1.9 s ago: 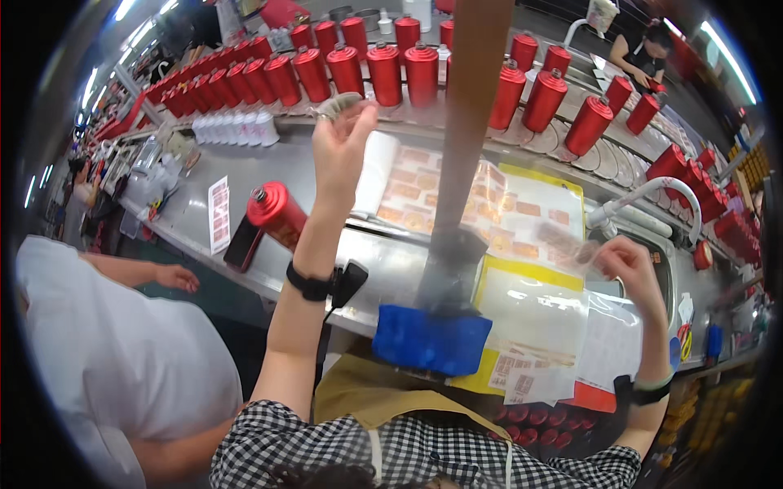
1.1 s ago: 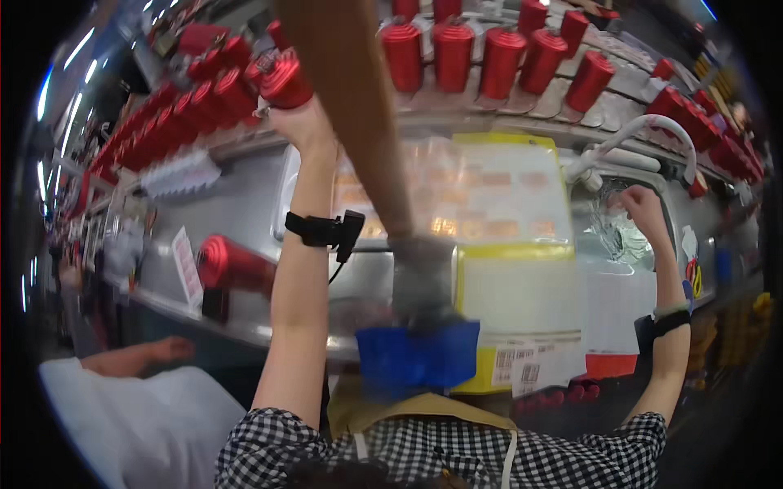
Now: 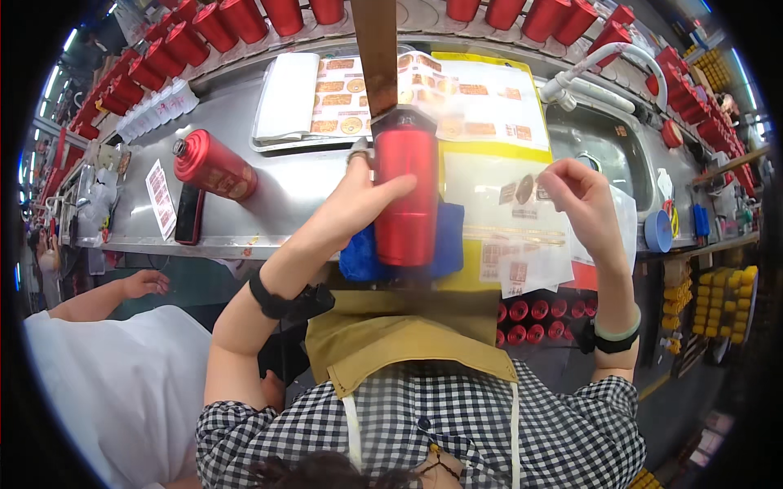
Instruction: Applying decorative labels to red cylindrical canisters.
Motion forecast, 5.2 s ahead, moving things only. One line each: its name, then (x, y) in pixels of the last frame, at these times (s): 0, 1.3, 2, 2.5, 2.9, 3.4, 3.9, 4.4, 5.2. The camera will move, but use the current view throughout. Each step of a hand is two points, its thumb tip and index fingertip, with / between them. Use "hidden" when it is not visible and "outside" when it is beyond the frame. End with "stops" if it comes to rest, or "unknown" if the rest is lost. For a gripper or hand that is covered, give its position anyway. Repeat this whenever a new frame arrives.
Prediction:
gold and red decorative label: (524, 191) (397, 235) (409, 229) stops
left hand: (421, 177)/(386, 145) (349, 233)/(381, 205) (372, 217)/(375, 191) (363, 214)/(367, 193) (374, 224)/(370, 200) (375, 224)/(369, 200) (376, 223)/(369, 199) (377, 226)/(371, 202) (384, 248)/(352, 183)
right hand: (544, 178)/(541, 184) (440, 222)/(432, 223) (440, 226)/(438, 226) stops

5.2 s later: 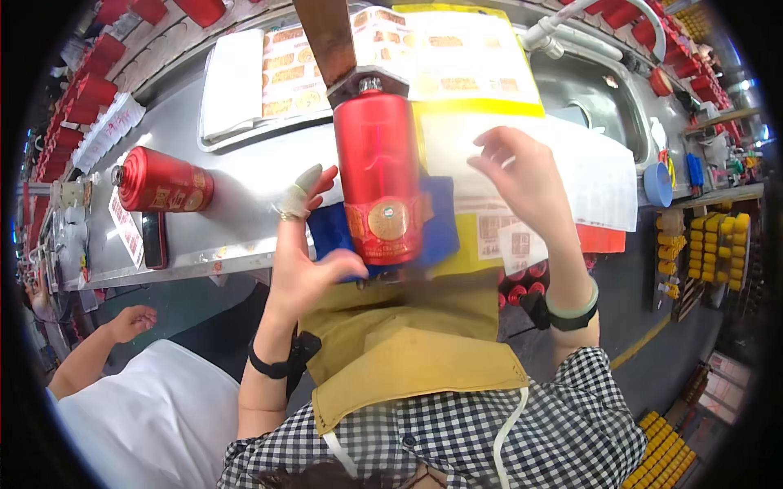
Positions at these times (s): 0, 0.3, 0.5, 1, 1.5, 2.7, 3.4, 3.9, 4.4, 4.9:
gold and red decorative label: (388, 219) (388, 219) (388, 219) (388, 219) (388, 219) (388, 213) (382, 213) (382, 215) (364, 215) (378, 214)
dark flat squeegee card: hidden hidden hidden (400, 173) (445, 236) (453, 229) (456, 246) (461, 257) (466, 202) (456, 200)
left hand: (364, 242)/(315, 169) (395, 299)/(334, 171) (386, 286)/(320, 168) (393, 249)/(340, 169) (392, 247)/(345, 161) (373, 228)/(345, 164) (407, 265)/(389, 237) (378, 256)/(325, 225) (379, 251)/(340, 178) (376, 216)/(347, 146)
right hand: (475, 161)/(482, 146) (423, 138)/(426, 128) (401, 175)/(416, 152) (437, 186)/(399, 140) (458, 240)/(454, 211) (410, 235)/(431, 226) (464, 239)/(462, 215) (471, 248)/(473, 229) (428, 201)/(439, 184) (423, 203)/(427, 190)

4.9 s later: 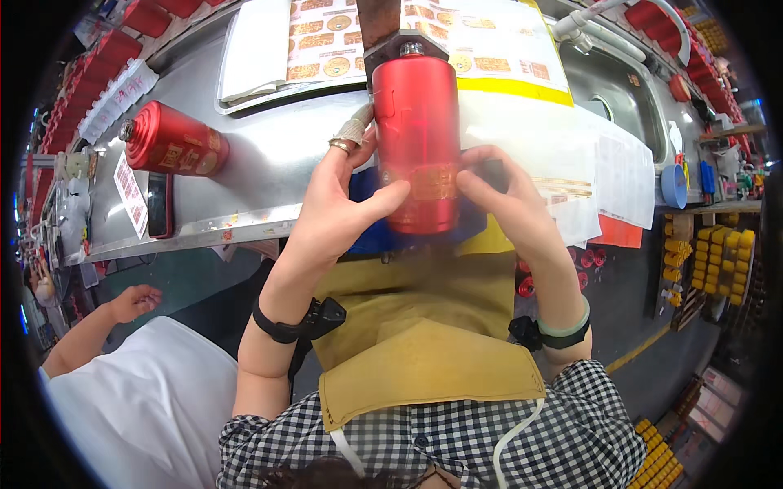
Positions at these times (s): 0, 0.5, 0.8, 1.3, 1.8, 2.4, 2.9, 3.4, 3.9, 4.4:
gold and red decorative label: (410, 183) (411, 183) (410, 184) (414, 183) (404, 186) (402, 183) (393, 188) (400, 182) (408, 182) (412, 183)
dark flat squeegee card: (489, 176) (488, 176) (488, 175) (489, 175) (495, 180) (469, 184) (484, 188) (427, 152) (458, 263) (403, 333)
right hand: (457, 175)/(459, 165) (454, 176)/(459, 164) (455, 176)/(461, 165) (456, 173)/(459, 165) (499, 171)/(495, 152) (474, 174)/(475, 151) (489, 174)/(494, 157) (455, 155)/(428, 131) (458, 299)/(443, 291) (418, 355)/(401, 351)

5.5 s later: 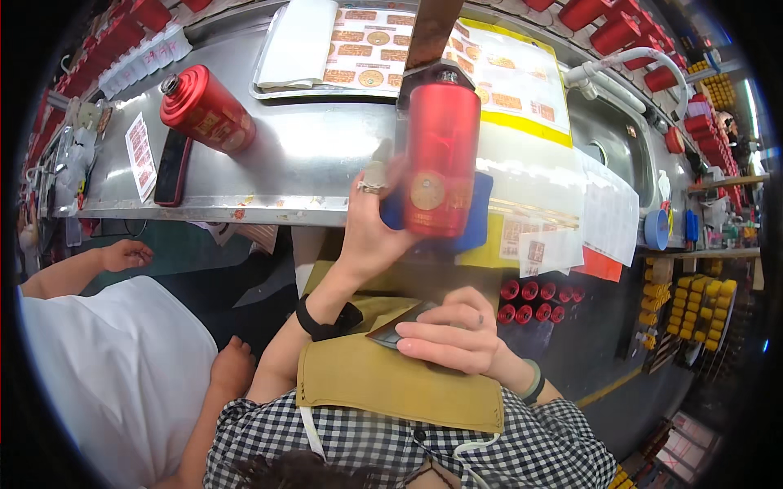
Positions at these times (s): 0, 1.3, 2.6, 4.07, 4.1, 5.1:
dark flat squeegee card: (400, 329) (495, 190) (498, 189) (496, 191) (497, 190) (531, 240)
left hand: (435, 224)/(400, 150) (408, 187)/(398, 140) (407, 188)/(394, 140) (406, 187)/(395, 165) (406, 188)/(394, 164) (423, 229)/(406, 135)
right hand: (418, 347)/(402, 336) (457, 197)/(464, 183) (461, 197)/(471, 183) (453, 201)/(467, 182) (453, 200)/(468, 181) (504, 227)/(510, 220)

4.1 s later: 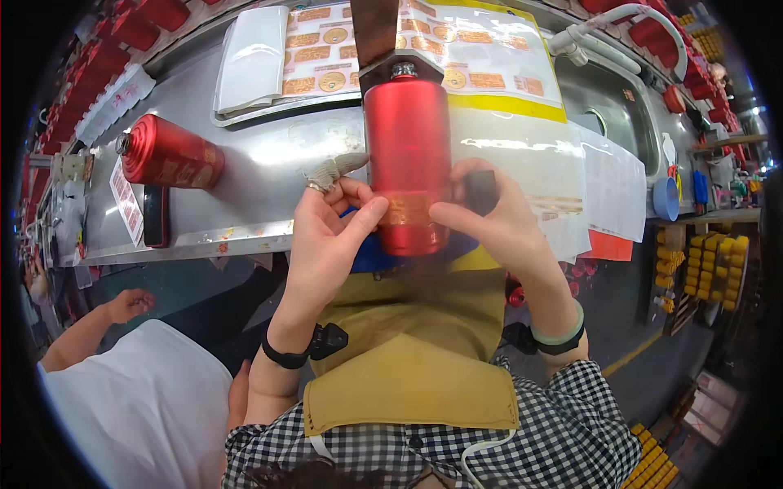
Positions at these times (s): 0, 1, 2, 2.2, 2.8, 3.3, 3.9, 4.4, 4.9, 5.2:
red cylindrical canister: (409, 165) (414, 160) (396, 153) (426, 161) (409, 155) (420, 161) (416, 165) stops
gold and red decorative label: (407, 209) (417, 199) (401, 190) (432, 195) (422, 185) (433, 191) (437, 202) (417, 205) stops
dark flat squeegee card: (481, 191) (526, 239) (487, 228) (508, 232) (499, 217) (506, 233) (506, 255) (489, 205) (493, 180) (437, 264)
left hand: (378, 204)/(364, 178) (408, 238)/(371, 144) (409, 234)/(373, 151) (434, 232)/(407, 173) (425, 224)/(389, 162) (431, 235)/(402, 168) (419, 239)/(373, 150) (381, 186)/(370, 143) (413, 244)/(380, 171) (402, 238)/(388, 184)
right hand: (431, 211)/(448, 183) (495, 229)/(501, 219) (463, 221)/(463, 214) (482, 221)/(480, 215) (475, 207)/(471, 203) (481, 222)/(480, 217) (496, 224)/(487, 217) (462, 200)/(469, 184) (501, 183)/(510, 147) (470, 269)/(454, 268)

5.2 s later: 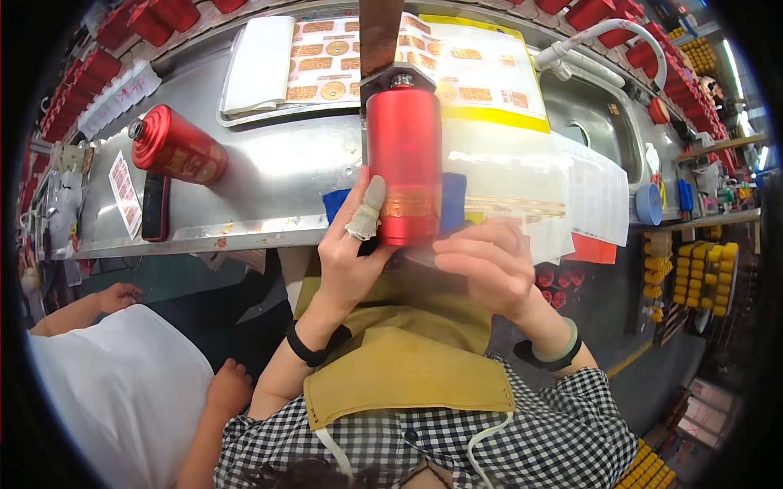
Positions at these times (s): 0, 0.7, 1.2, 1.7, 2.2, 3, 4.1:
dark flat squeegee card: (428, 254) (454, 194) (429, 174) (405, 156) (466, 126) (393, 234) (389, 258)
left hand: (395, 234)/(384, 181) (393, 235)/(372, 181) (410, 235)/(367, 171) (407, 232)/(364, 173) (410, 231)/(363, 161) (407, 227)/(358, 151) (392, 235)/(365, 167)
right hand: (459, 260)/(444, 257) (463, 229)/(447, 209) (419, 232)/(400, 219) (432, 175)/(420, 163) (476, 139)/(469, 124) (430, 244)/(410, 249) (417, 271)/(402, 274)

